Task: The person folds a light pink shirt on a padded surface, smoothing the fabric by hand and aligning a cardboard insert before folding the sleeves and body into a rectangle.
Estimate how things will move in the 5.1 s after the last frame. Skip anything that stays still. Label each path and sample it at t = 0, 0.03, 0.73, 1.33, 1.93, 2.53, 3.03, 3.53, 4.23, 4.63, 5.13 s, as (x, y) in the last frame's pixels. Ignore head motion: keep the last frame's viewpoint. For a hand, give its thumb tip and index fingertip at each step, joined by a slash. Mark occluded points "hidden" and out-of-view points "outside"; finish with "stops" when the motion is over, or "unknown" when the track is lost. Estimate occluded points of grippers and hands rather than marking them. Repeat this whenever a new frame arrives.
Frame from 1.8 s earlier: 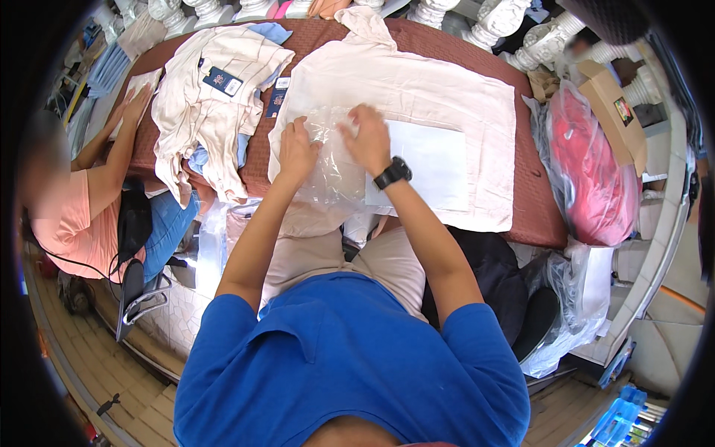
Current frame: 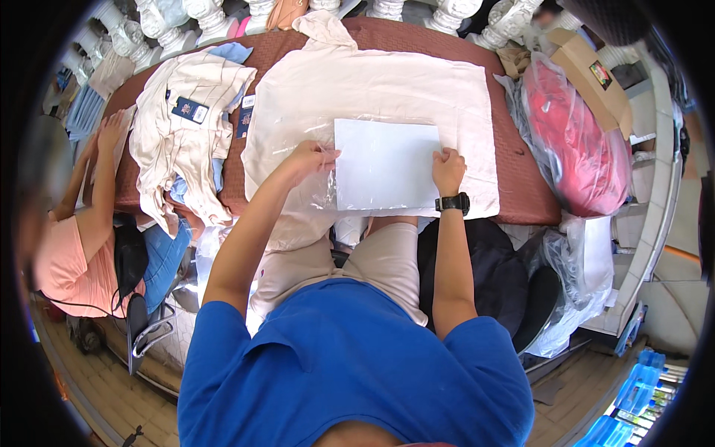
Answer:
white and grey cardboard insert: (387, 165) (388, 166) (349, 113) (316, 137) (333, 135) (333, 136) (333, 136) (333, 136) (327, 138) (321, 140) (314, 71)
clear plastic bag: (363, 168) (365, 168) (457, 129) (519, 186) (520, 154) (614, 258) (599, 256) (595, 251) hidden hidden hidden
left hand: (337, 150)/(338, 152) (339, 150)/(340, 151) (283, 98)/(282, 96) (263, 129)/(257, 121) (318, 141)/(313, 122) (321, 150)/(315, 133) (325, 149)/(319, 133) (322, 149)/(316, 133) (281, 133)/(265, 118) (267, 131)/(254, 119) (250, 86)/(263, 72)
right hand: (436, 152)/(445, 151) (437, 151)/(445, 150) (530, 154)/(526, 157) (534, 209)/(529, 210) (544, 154)/(546, 142) (612, 295)/(612, 295) (595, 276)/(597, 285) (592, 268)/(590, 268) (456, 177)/(452, 175) (367, 126)/(378, 121) (390, 72)/(383, 56)

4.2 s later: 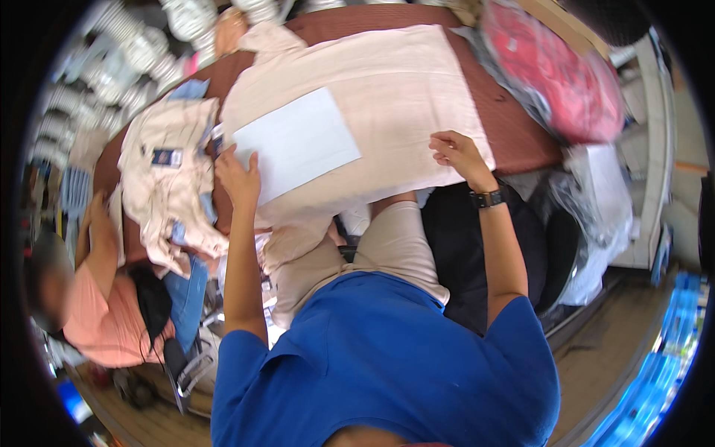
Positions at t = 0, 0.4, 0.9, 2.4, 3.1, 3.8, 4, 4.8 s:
light pink long-sleeved shirt: (369, 112) (369, 112) (369, 112) (369, 112) (369, 112) (369, 112) (354, 130) (348, 124)
white and grey cardboard insert: (297, 143) (294, 146) (258, 87) (278, 136) (274, 135) (233, 122) stops
left hand: (253, 153)/(233, 145) (241, 156)/(225, 148) (205, 123)/(213, 106) (240, 167)/(236, 151) (244, 163)/(241, 147) (276, 167)/(276, 148) (276, 168)/(275, 149) (258, 143)/(274, 147)
right hand: (435, 140)/(432, 140) (333, 118)/(344, 109) (330, 60)/(317, 47) (327, 138)/(322, 119) (304, 152)/(295, 136) (299, 171)/(298, 153) (315, 248)/(328, 234) (283, 188)/(276, 192)

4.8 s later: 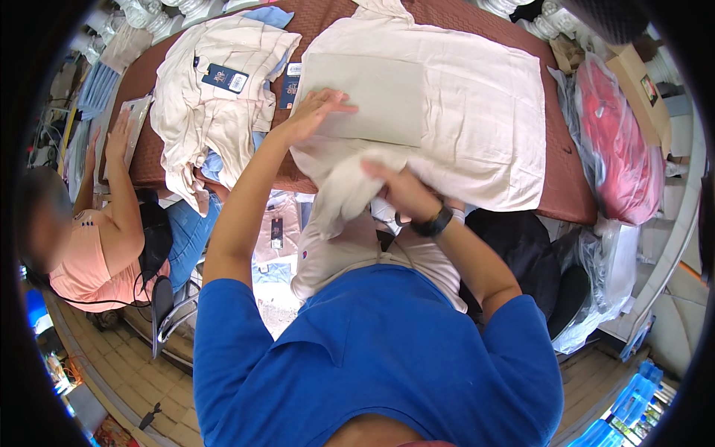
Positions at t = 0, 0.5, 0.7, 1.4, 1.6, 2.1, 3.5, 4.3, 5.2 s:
light pink long-sleeved shirt: (430, 114) (441, 91) (452, 97) (482, 110) (472, 103) (472, 102) (405, 76) (423, 75) (449, 87)
left hand: (345, 97)/(353, 107) (340, 108)/(335, 102) (331, 98)/(325, 88) (323, 94)/(321, 90) (323, 93)/(321, 90) (328, 104)/(323, 93) (324, 90)/(317, 84) (328, 89)/(321, 81) (328, 88)/(323, 81)
right hand: (369, 157)/(354, 157) (434, 170)/(446, 155) (498, 218)/(518, 206) (560, 173)/(559, 174) (541, 148)/(545, 145) (546, 157)/(556, 147) (419, 30)/(417, 23) (419, 25)/(428, 24) (446, 70)/(444, 59)

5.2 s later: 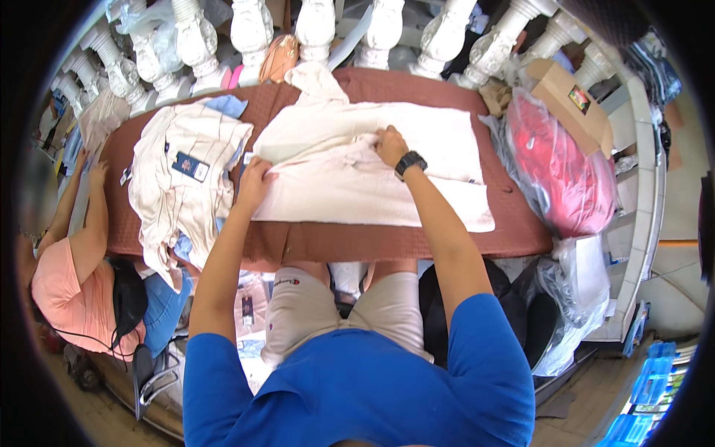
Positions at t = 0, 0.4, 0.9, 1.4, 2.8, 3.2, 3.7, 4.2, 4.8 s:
light pink long-sleeved shirt: (369, 165) (365, 163) (360, 167) (365, 164) (348, 171) (362, 186) (370, 183) stops
left hand: (276, 176)/(271, 170) (271, 179)/(271, 170) (271, 181)/(274, 171) (267, 181)/(272, 171) (302, 168)/(303, 150) (299, 178)/(294, 166) (294, 176)/(289, 164) (288, 177)/(284, 168) (291, 175)/(291, 167)
right hand: (379, 144)/(376, 134) (416, 188)/(408, 179) (363, 196)/(362, 180) (314, 170)/(313, 152) (322, 115)/(327, 107) (436, 140)/(424, 131) (480, 128)/(476, 118) (484, 206)/(480, 194) (407, 201)/(407, 192)

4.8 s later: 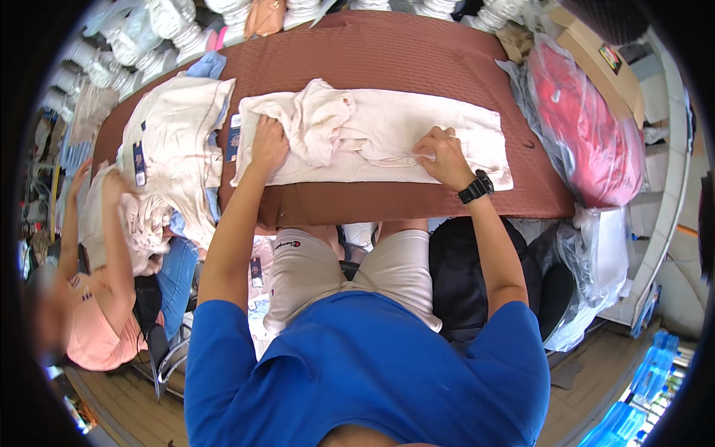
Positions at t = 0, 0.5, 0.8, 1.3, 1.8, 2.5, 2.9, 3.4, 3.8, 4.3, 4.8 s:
light pink long-sleeved shirt: (374, 136) (368, 128) (364, 136) (358, 144) (360, 138) (369, 131) (372, 132) (369, 132) (366, 133) (369, 131) (372, 133)
left hand: (287, 130)/(287, 121) (272, 131)/(277, 117) (263, 137)/(264, 121) (254, 140)/(263, 122) (255, 141)/(268, 129) (268, 135)/(268, 125) (276, 131)/(271, 125) (278, 137)/(275, 126) (268, 139)/(266, 132) (242, 120)/(257, 101) (257, 110)/(246, 105)
right hand: (417, 153)/(417, 143) (315, 148)/(307, 129) (304, 157)/(298, 148) (323, 107)/(330, 97) (310, 260)/(302, 246) (405, 119)/(420, 103) (420, 123)/(418, 116) (397, 109)/(400, 101) (354, 135)/(369, 106) (300, 158)/(304, 118) (297, 163)/(303, 122)

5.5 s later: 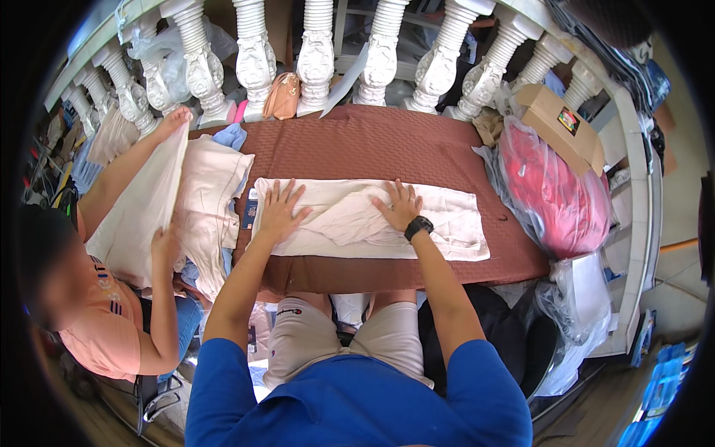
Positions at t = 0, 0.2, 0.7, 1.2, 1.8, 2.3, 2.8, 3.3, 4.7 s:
left hand: (311, 210)/(303, 186) (317, 203)/(309, 176) (392, 232)/(394, 203) (290, 215)/(284, 196) (258, 239)/(252, 238) (352, 226)/(351, 206) (428, 235)/(431, 228) (430, 245)/(437, 234) (448, 249)/(450, 227)
right hand: (375, 201)/(389, 182) (428, 192)/(438, 177) (439, 215)/(453, 201) (441, 209)/(457, 195) (368, 226)/(379, 198) (478, 220)/(492, 217) (474, 231)/(480, 230) (485, 228)/(490, 223) (462, 231)/(478, 231)

